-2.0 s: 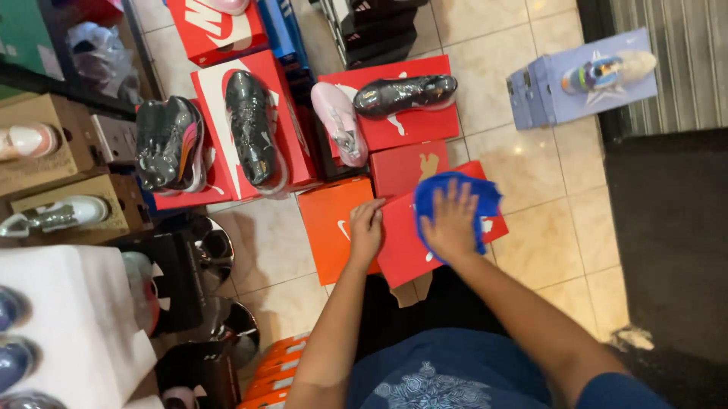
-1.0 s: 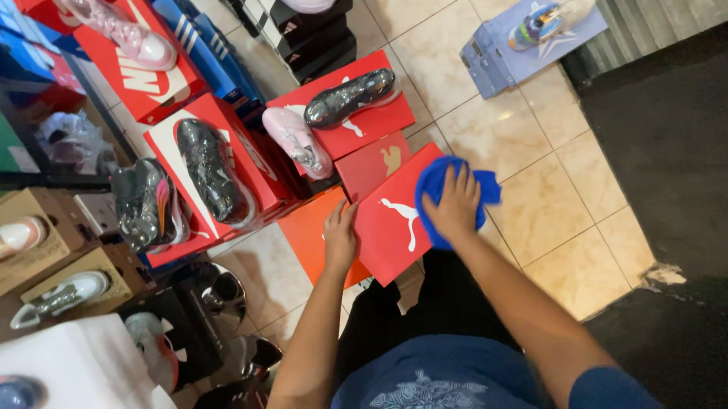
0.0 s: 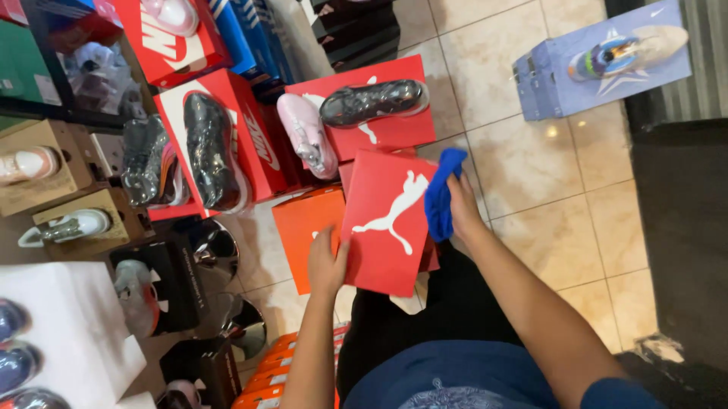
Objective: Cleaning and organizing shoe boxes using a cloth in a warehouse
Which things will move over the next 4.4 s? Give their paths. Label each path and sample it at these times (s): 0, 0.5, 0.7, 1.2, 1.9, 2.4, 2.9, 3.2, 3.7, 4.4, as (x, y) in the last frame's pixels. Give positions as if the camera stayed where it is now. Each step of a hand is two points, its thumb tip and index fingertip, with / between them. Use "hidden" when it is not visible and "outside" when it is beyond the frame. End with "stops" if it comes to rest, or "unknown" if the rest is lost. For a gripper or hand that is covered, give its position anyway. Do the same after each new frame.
red Puma shoe box with white logo: (388, 223) (381, 222) (382, 224) (382, 220) (381, 211) (373, 204) (370, 200) (371, 200) (373, 206) (370, 228)
blue cleaning cloth: (441, 195) (422, 256) (428, 180) (418, 273) (436, 255) (460, 195) (449, 211) (443, 222) (441, 256) (410, 272)
left hand: (347, 241)/(335, 226) (358, 209)/(339, 202) (359, 209)/(340, 202) (355, 207)/(339, 200) (354, 200)/(338, 194) (362, 236)/(312, 243) (387, 194)/(373, 165) (387, 194)/(375, 163) (391, 197)/(371, 166) (411, 281)/(398, 251)
right hand: (442, 172)/(442, 162) (417, 248)/(422, 231) (428, 159)/(428, 150) (414, 265)/(420, 246) (437, 237)/(432, 230) (462, 198)/(464, 183) (435, 222)/(440, 216) (436, 209)/(440, 202) (439, 259)/(437, 248) (433, 278)/(413, 275)

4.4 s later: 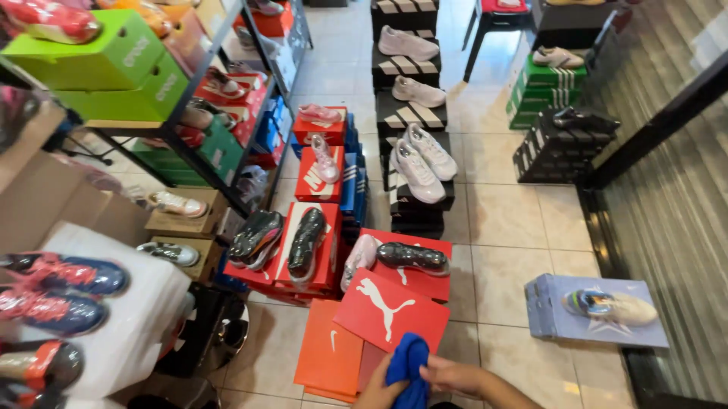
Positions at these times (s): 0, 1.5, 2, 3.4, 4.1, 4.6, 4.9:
red Puma shoe box with white logo: (392, 314) (405, 352) (409, 338) (413, 332) (409, 333) (411, 335) (408, 340)
blue cleaning cloth: (407, 368) (434, 359) (446, 336) (443, 349) (453, 353) (448, 338) (451, 370)
left hand: (405, 383)/(403, 353) (434, 337)/(416, 312) (436, 312)/(416, 293) (447, 335)/(448, 312) (467, 352)/(458, 321) (450, 314)/(433, 292) (464, 368)/(470, 343)
right hand: (424, 371)/(409, 367) (448, 334)/(447, 309) (453, 336)/(467, 308) (469, 339)/(476, 318) (471, 341)/(477, 321) (461, 342)/(467, 319) (467, 346)/(470, 325)

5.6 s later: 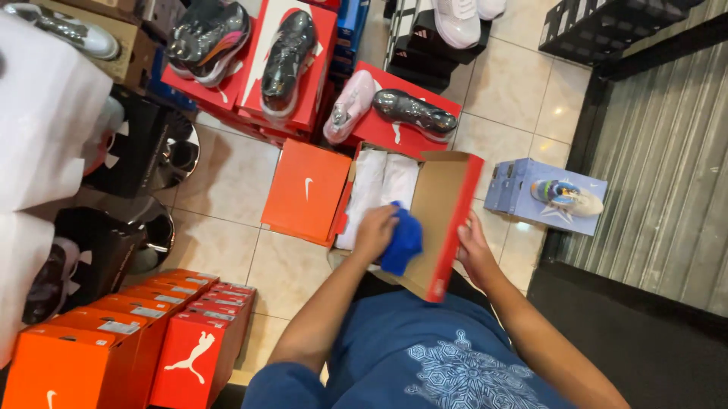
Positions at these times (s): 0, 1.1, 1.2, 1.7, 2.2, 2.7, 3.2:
red Puma shoe box with white logo: (404, 216) (391, 207) (391, 225) (287, 368) (231, 380) (217, 395) (218, 399)
blue cleaning cloth: (402, 240) (398, 268) (394, 292) outside outside outside outside
left hand: (396, 221)/(398, 212) (362, 248)/(368, 250) (360, 268)/(367, 272) outside outside outside outside
right hand: (460, 227)/(463, 208) (409, 176)/(407, 160) (413, 188)/(410, 173) (317, 347)/(305, 312) (248, 358)/(239, 330) (218, 374)/(216, 344) (237, 365)/(227, 336)

